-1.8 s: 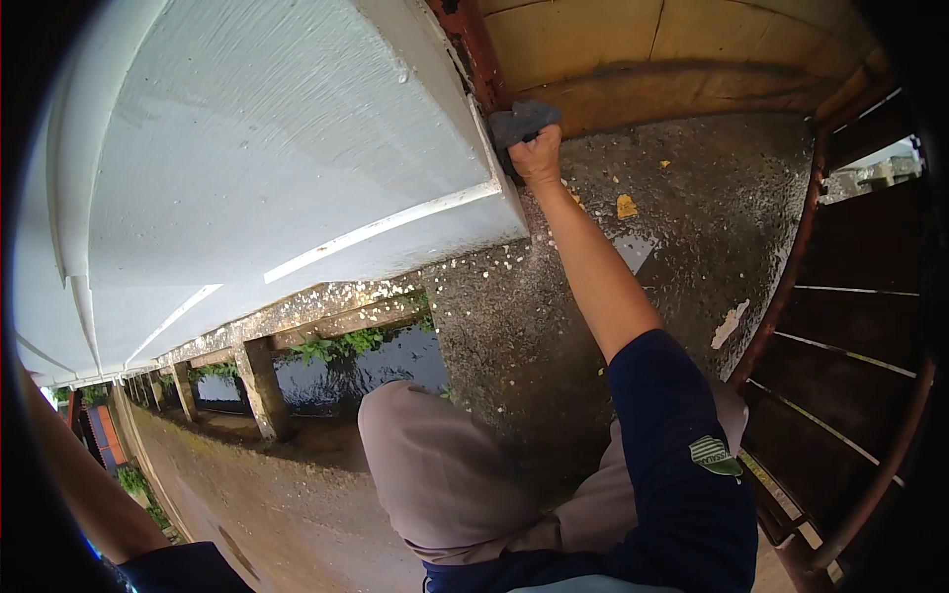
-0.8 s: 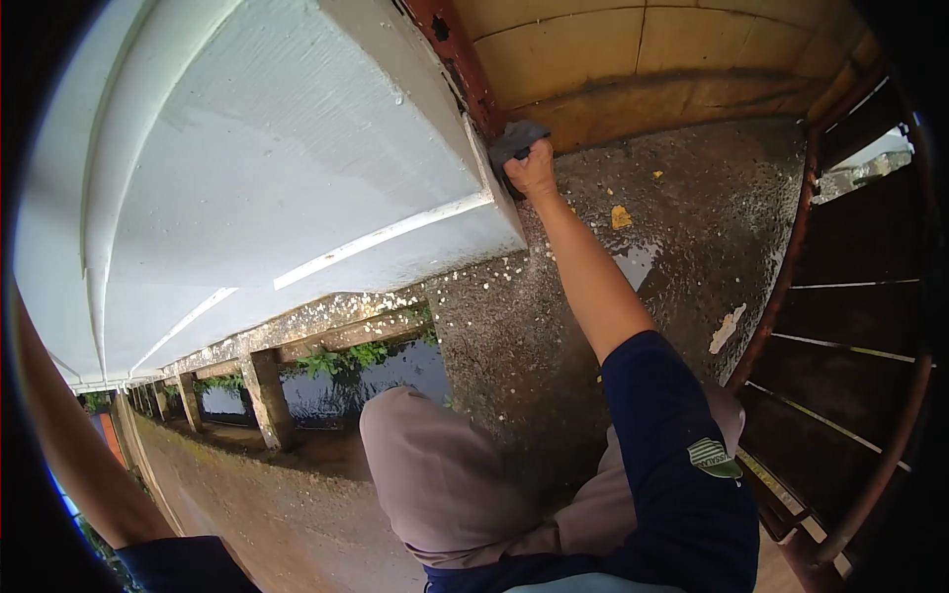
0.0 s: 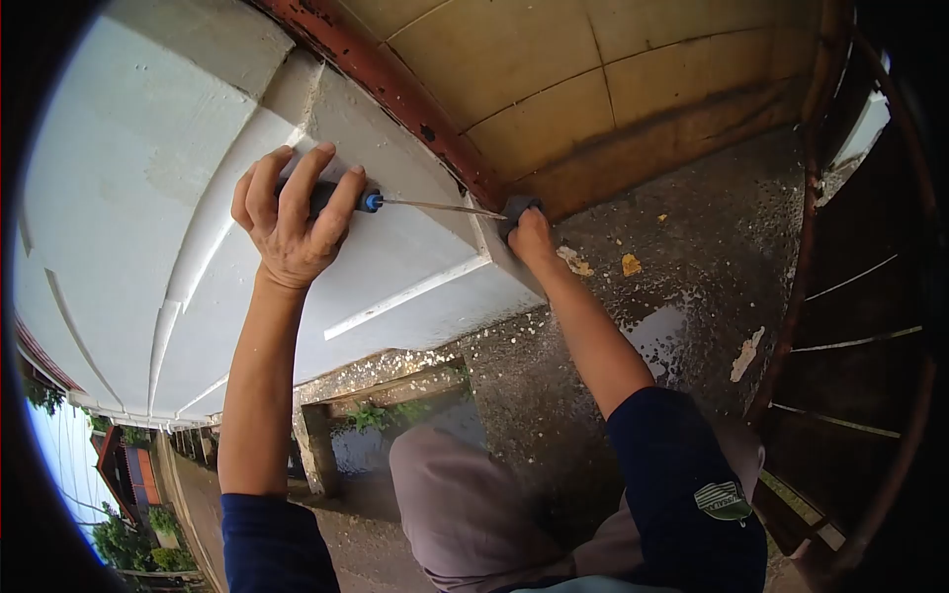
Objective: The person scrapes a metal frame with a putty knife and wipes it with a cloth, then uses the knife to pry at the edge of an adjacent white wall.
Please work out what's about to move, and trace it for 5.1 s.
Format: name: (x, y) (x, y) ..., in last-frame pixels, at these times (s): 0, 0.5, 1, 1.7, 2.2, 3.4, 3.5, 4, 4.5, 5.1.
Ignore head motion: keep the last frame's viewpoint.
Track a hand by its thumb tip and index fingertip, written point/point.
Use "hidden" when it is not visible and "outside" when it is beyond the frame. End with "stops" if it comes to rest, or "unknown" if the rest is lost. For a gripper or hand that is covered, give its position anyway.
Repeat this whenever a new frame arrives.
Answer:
dark grey cloth: (517, 211) (474, 166) (459, 138) (455, 128) (442, 138) outside (305, 7) (318, 19) outside outside
right hand: (513, 222)/(511, 212) (465, 177)/(461, 164) (440, 146)/(438, 125) (442, 141)/(434, 129) (434, 152)/(409, 133) (285, 12)/outside (302, 35)/(276, 17) (310, 39)/(281, 22) outside outside

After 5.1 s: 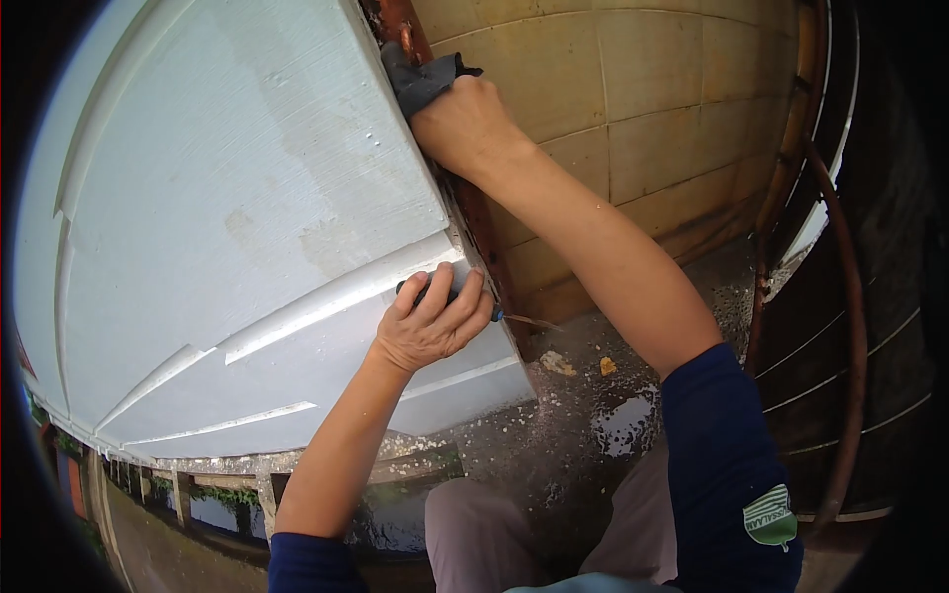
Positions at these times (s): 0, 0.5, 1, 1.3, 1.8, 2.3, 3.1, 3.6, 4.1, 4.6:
dark grey cloth: (423, 82) (425, 91) (423, 80) (453, 140) (407, 10) (469, 151) (521, 285) (520, 292) stops
putty knife with blue and black handle: (500, 314) (499, 315) (499, 315) (500, 316) (500, 315) (500, 314) (486, 308) (480, 310) stops
right hand: (428, 113)/(432, 115) (431, 122)/(433, 124) (435, 110)/(423, 98) (458, 158)/(452, 157) (406, 1)/(391, 14) (430, 48)/(413, 36) (512, 303)/(510, 293) (512, 302)/(508, 294) (512, 293)/(510, 288) (509, 292)/(514, 284)

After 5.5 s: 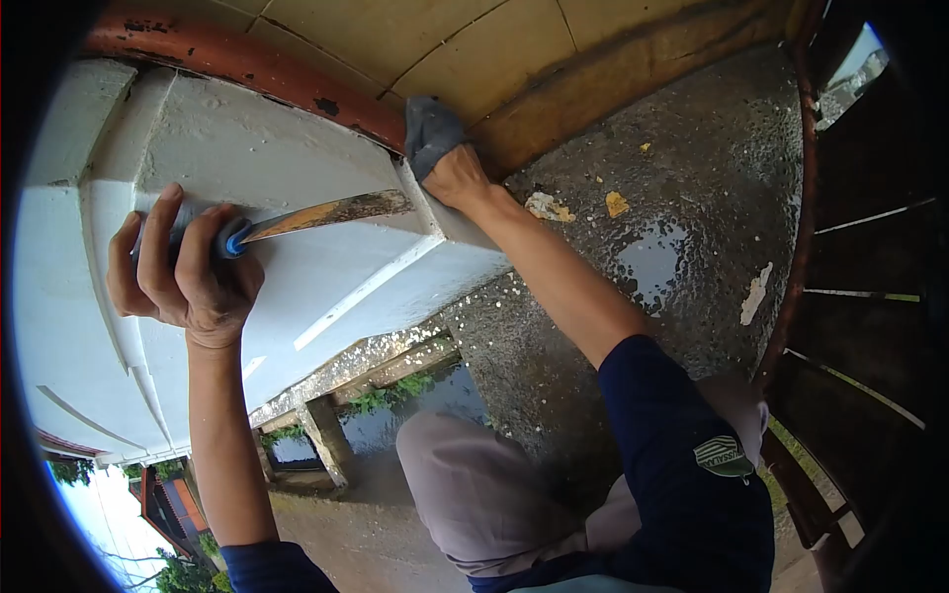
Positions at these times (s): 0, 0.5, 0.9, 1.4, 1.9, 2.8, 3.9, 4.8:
dark grey cloth: (430, 133) (511, 188) (452, 138) (442, 143) (443, 143) (432, 145) (447, 140) (348, 112)
right hand: (412, 140)/(403, 128) (497, 188)/(495, 178) (439, 148)/(432, 138) (436, 147)/(429, 151) (429, 141)/(425, 139) (431, 158)/(424, 129) (420, 132)/(414, 105) (390, 129)/(378, 113)

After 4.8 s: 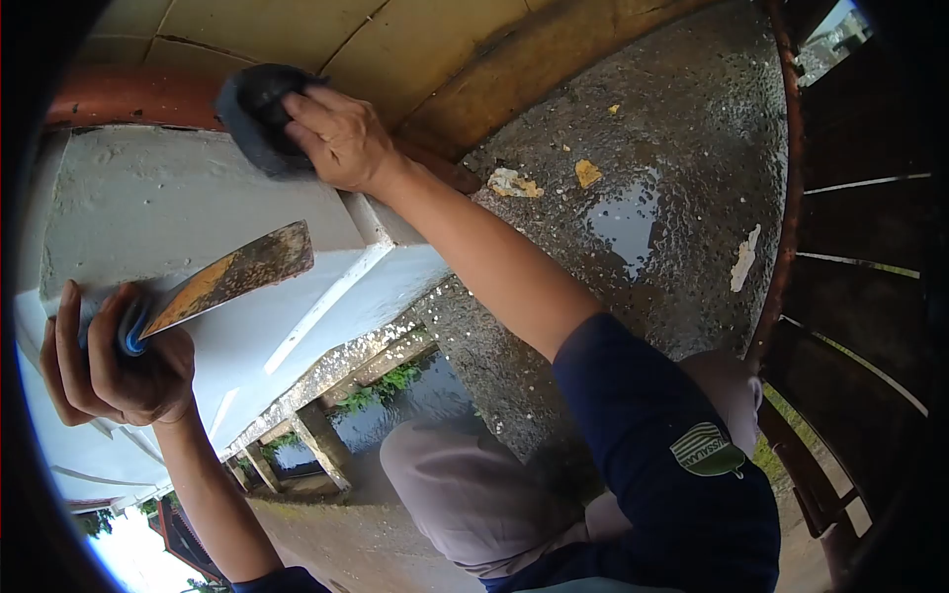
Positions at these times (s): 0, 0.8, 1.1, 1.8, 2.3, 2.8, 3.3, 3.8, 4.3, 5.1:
dark grey cloth: (264, 119) (479, 182) (399, 168) (170, 91) (222, 86) (211, 112) (330, 138) (370, 159) (86, 96) hidden
putty knife with blue and black handle: (153, 322) (157, 318) (170, 311) (162, 313) (160, 316) (160, 315) (163, 318) (176, 351) (174, 348) (168, 343)
left hand: (144, 281)/(106, 292) (142, 283)/(113, 290) (145, 283)/(125, 290) (125, 298)/(123, 301) (126, 299)/(119, 300) (125, 293)/(120, 302) (132, 301)/(129, 313) (154, 301)/(135, 343) (159, 303)/(135, 340) (147, 304)/(136, 345)
right hand: (314, 129)/(298, 113) (462, 197)/(467, 195) (396, 172)/(400, 166) (172, 104)/(140, 81) (192, 123)/(168, 107) (184, 126)/(156, 110) (305, 150)/(291, 145) (345, 163)/(337, 159) (93, 115)/(76, 106) unknown

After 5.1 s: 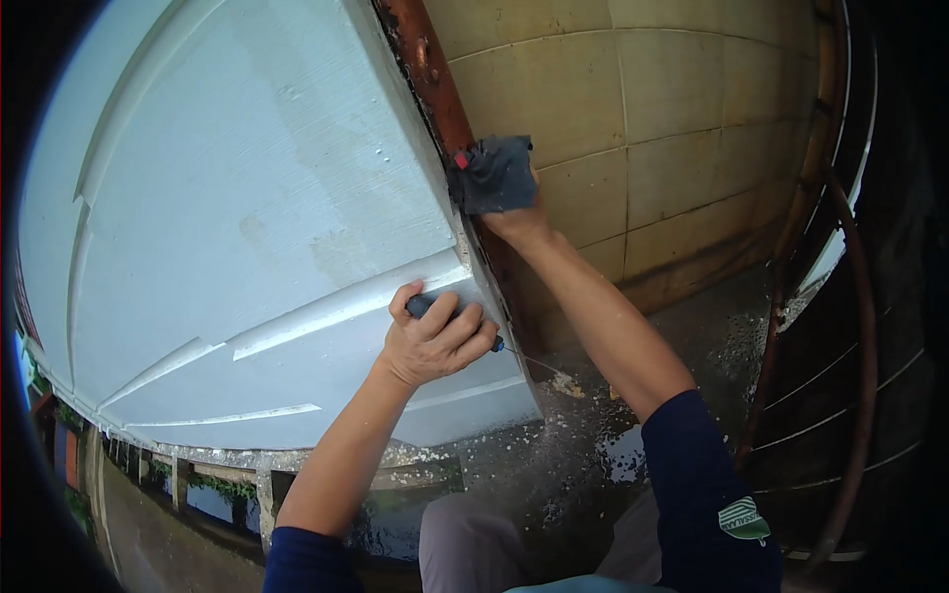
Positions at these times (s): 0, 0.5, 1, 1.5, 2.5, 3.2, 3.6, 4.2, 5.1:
dark grey cloth: (494, 175) (468, 104) (461, 91) (457, 86) (446, 56) (447, 63) (542, 148) (445, 75) (463, 83)
putty knife with blue and black handle: (500, 345) (498, 344) (500, 345) (500, 349) (500, 346) (256, 21) (202, 49) (216, 89) (210, 67)
left hand: (486, 324)/(477, 334) (475, 326)/(481, 328) (476, 326)/(482, 328) (475, 329)/(478, 333) (475, 328)/(482, 329) (300, 66)/(290, 39) (209, 55)/(259, 31) (226, 70)/(253, 58) (225, 81)/(250, 79)
right hand: (461, 178)/(466, 162) (458, 128)/(469, 103) (426, 97)/(427, 85) (422, 98)/(417, 81) (407, 68)/(411, 58) (434, 92)/(411, 68) (529, 152)/(511, 136) (399, 87)/(404, 69) (478, 127)/(477, 122)

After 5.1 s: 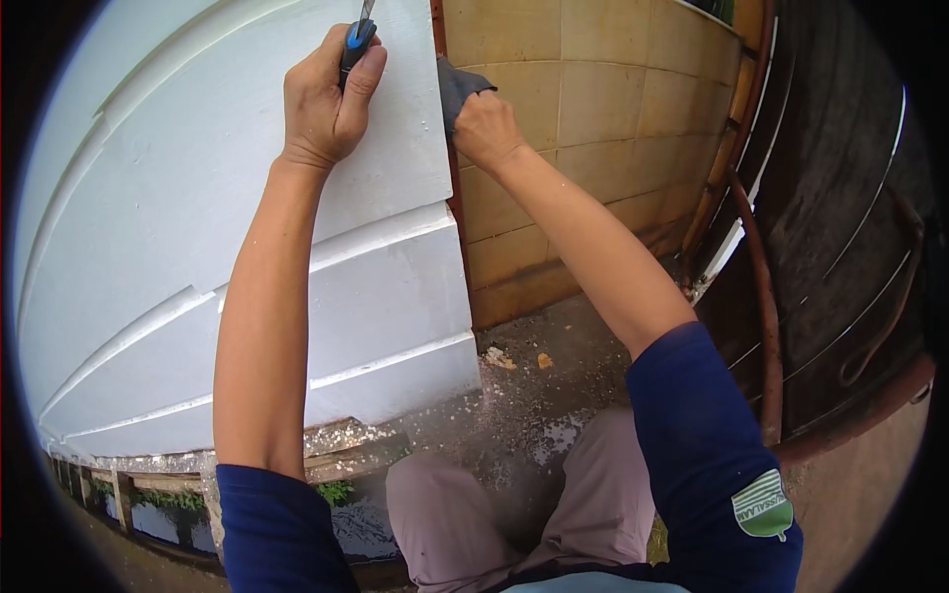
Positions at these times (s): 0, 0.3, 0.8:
dark grey cloth: (458, 90) (509, 64) (453, 95)
right hand: (464, 123)/(463, 119) (491, 89)/(486, 71) (459, 126)/(465, 129)

